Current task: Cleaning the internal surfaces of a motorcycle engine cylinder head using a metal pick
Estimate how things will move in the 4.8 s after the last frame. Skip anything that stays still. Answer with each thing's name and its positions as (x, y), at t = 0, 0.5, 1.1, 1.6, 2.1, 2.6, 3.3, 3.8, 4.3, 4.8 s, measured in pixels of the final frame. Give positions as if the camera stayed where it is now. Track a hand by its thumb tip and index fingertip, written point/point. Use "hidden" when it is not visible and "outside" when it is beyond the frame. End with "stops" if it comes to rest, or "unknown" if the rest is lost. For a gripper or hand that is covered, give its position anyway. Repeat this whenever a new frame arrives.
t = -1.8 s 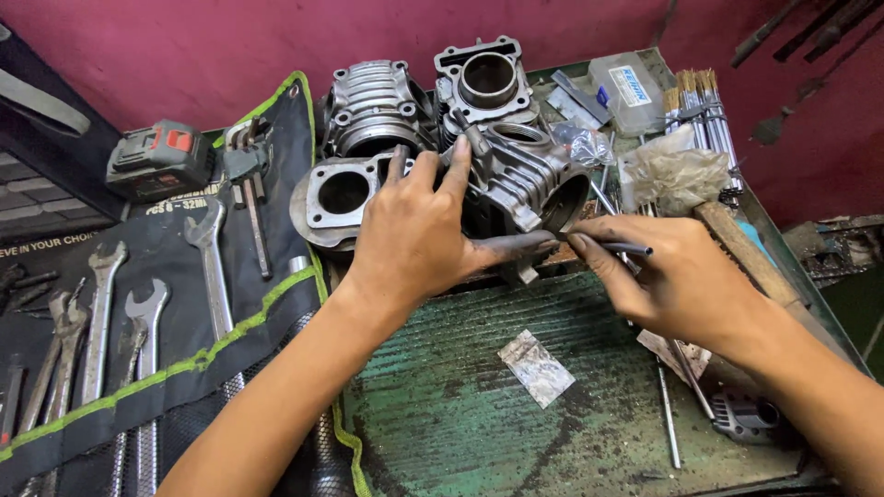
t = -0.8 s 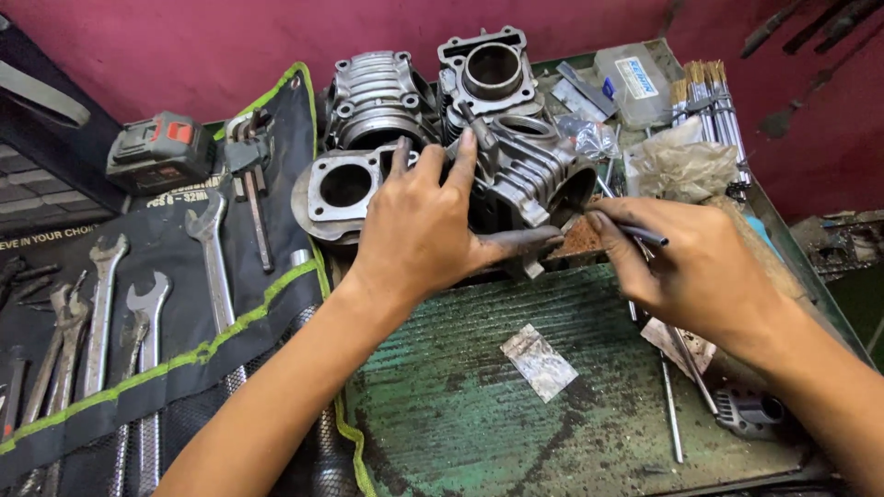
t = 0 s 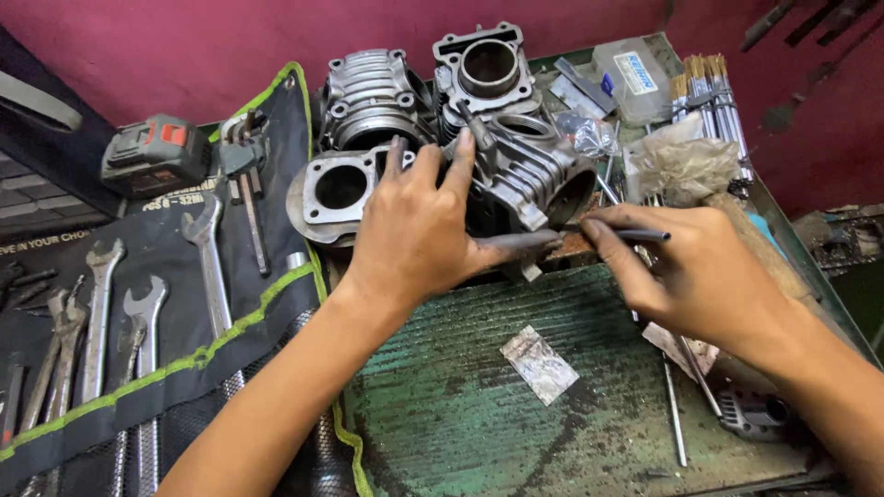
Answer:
slim silver metal pick: (619, 233) (635, 223) (619, 238) (607, 240) (613, 229) (624, 222) (643, 235) (629, 236) (630, 241) (636, 224)
left hand: (542, 257)/(466, 127) (548, 256)/(470, 131) (547, 257)/(473, 132) (547, 253)/(467, 129) (541, 247)/(463, 124) (530, 228)/(453, 118) (512, 209)/(442, 113) stops
right hand: (597, 240)/(586, 228) (608, 227)/(599, 207) (602, 244)/(588, 229) (585, 250)/(573, 229) (582, 236)/(569, 231) (601, 221)/(593, 225) (612, 231)/(599, 219) (609, 239)/(599, 226) (602, 248)/(585, 226) (611, 219)/(603, 227)

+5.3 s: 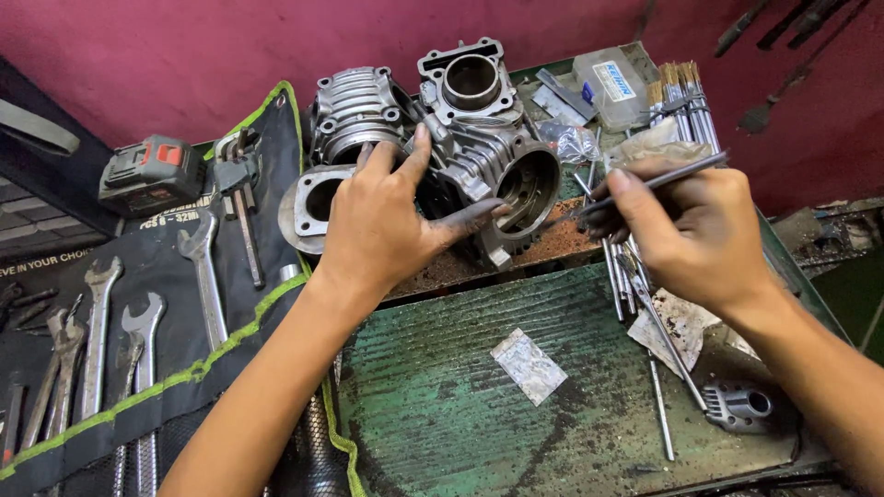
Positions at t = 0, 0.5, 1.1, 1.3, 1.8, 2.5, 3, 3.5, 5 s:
finned metal cylinder head: (492, 185) (491, 185) (490, 186) (489, 185) (489, 183) (496, 187) (496, 187) (500, 186) (550, 181)
slim silver metal pick: (635, 191) (634, 186) (621, 216) (611, 227) (617, 213) (622, 191) (637, 175) (675, 183) (731, 158)
left hand: (489, 212)/(424, 123) (488, 213)/(421, 124) (486, 212)/(423, 124) (484, 210)/(420, 123) (485, 208)/(421, 123) (484, 212)/(435, 115) (482, 214)/(437, 117) (513, 201)/(428, 80) (583, 197)/(508, 139)
right hand: (617, 181)/(608, 193) (609, 189)/(604, 188) (598, 227)/(582, 209) (586, 232)/(574, 220) (593, 216)/(581, 206) (587, 193)/(568, 216) (607, 180)/(595, 187) (652, 169)/(639, 160) (724, 140)/(706, 138)

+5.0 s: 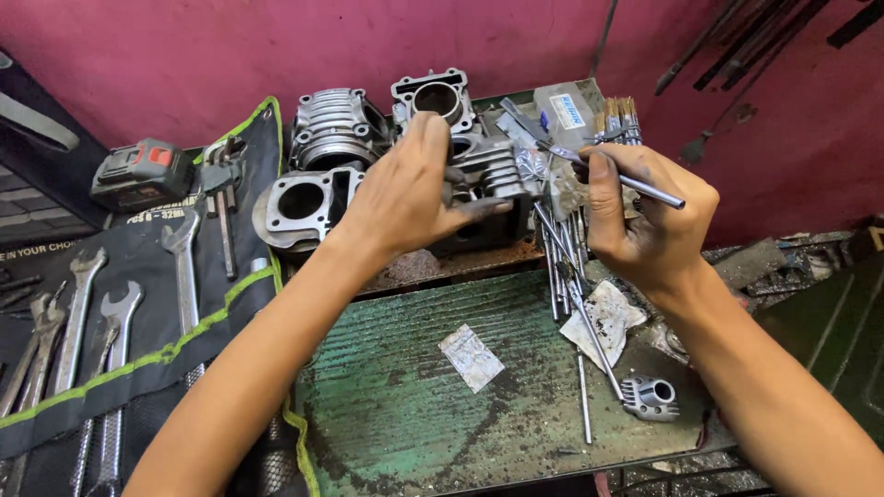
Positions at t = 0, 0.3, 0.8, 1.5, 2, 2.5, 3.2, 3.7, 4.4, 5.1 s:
finned metal cylinder head: (481, 191) (472, 197) (466, 198) (463, 190) (460, 190) (463, 186) (455, 188) (459, 196) stops
slim silver metal pick: (610, 174) (612, 180) (630, 180) (521, 227) (509, 219) (555, 185) (566, 178) (609, 139) (613, 143) (584, 151)
left hand: (505, 204)/(448, 155) (484, 243)/(469, 142) (460, 205)/(464, 138) (428, 133)/(435, 140) (427, 129)/(419, 162) (417, 124)/(419, 160) (426, 135)/(422, 149) (437, 156)/(445, 146) (444, 169)/(453, 148) (442, 164)/(450, 148)
right hand: (602, 158)/(593, 157) (602, 159)/(588, 162) (619, 160)/(601, 156) (507, 229)/(495, 220) (497, 221)/(483, 210) (542, 180)/(529, 170) (550, 173)/(541, 152) (603, 124)/(590, 128) (606, 126)/(591, 129) (574, 142)/(563, 136)

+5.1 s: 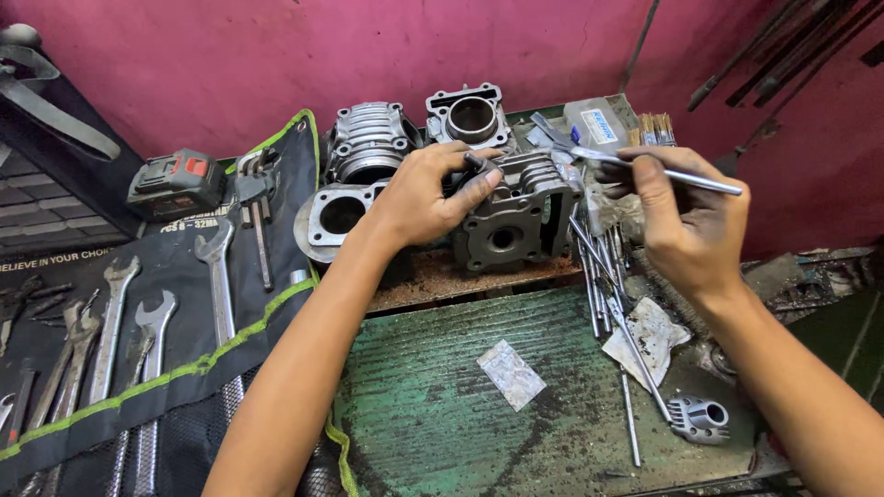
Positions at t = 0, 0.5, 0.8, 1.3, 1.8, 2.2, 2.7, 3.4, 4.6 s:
slim silver metal pick: (646, 168) (613, 246) (618, 253) (585, 239) (598, 244) (552, 257) (564, 253) (573, 255) (568, 245)
left hand: (497, 179)/(500, 162) (494, 170)/(499, 154) (496, 172)/(502, 155) (496, 168)/(494, 165) (492, 163)/(487, 170) (474, 145)/(494, 144) (487, 156)/(481, 172) (495, 166)/(485, 153) (502, 171)/(494, 150)
right hand: (638, 159)/(623, 153) (590, 237)/(576, 228) (595, 243)/(583, 241) (569, 234)/(561, 229) (579, 240)/(568, 230) (550, 272)/(531, 240) (551, 255)/(533, 238) (554, 249)/(545, 249) (552, 240)/(539, 235)

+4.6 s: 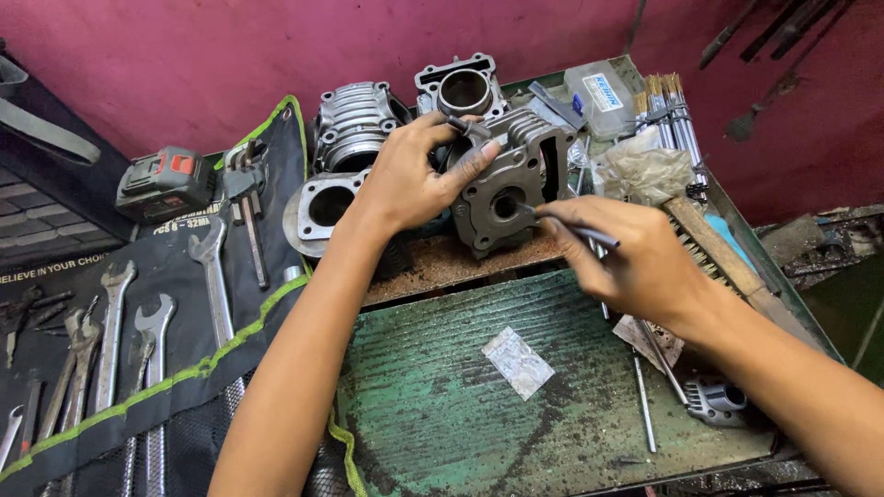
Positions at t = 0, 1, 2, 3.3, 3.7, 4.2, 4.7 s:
slim silver metal pick: (569, 226) (561, 227) (551, 241) (552, 243) (547, 241) stops
left hand: (494, 149)/(485, 127) (493, 148)/(481, 137) (502, 167)/(491, 131) (498, 158)/(484, 131) stops
right hand: (551, 223)/(538, 217) (554, 233)/(532, 221) (542, 243)/(529, 233) (539, 247)/(523, 236) (541, 244)/(523, 236) (533, 240)/(522, 232) (534, 238)/(519, 231)

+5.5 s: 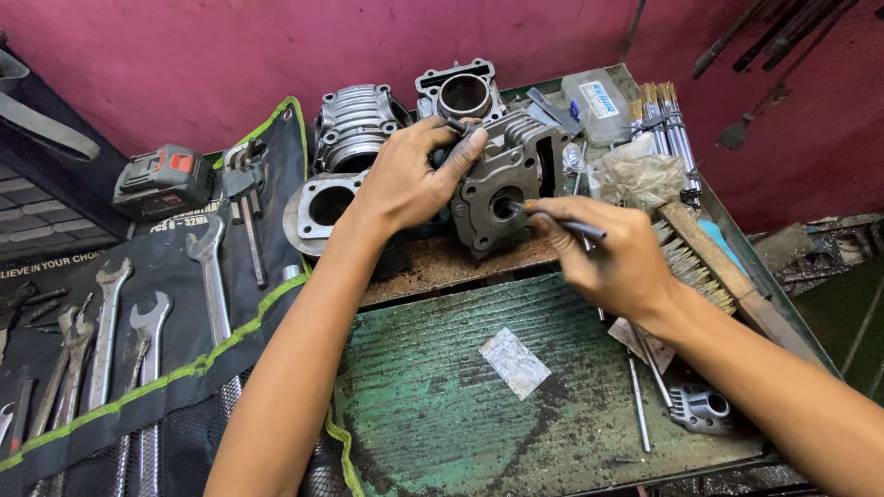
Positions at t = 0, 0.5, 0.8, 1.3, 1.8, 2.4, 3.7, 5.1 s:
slim silver metal pick: (557, 220) (541, 240) (550, 223) (550, 223) (549, 227) (532, 249) (548, 242) (543, 234)
left hand: (470, 137)/(457, 156) (474, 136)/(460, 158) (487, 144)/(471, 153) (489, 151)/(472, 153) (490, 156)/(479, 144) (486, 154)/(480, 134) (489, 151)/(473, 148) (484, 148)/(469, 151)
right hand: (542, 219)/(530, 217) (534, 244)/(514, 230) (532, 222)/(522, 223) (535, 225)/(526, 224) (532, 229)/(521, 224) (529, 254)/(508, 238) (529, 245)/(522, 248) (532, 237)/(518, 237)

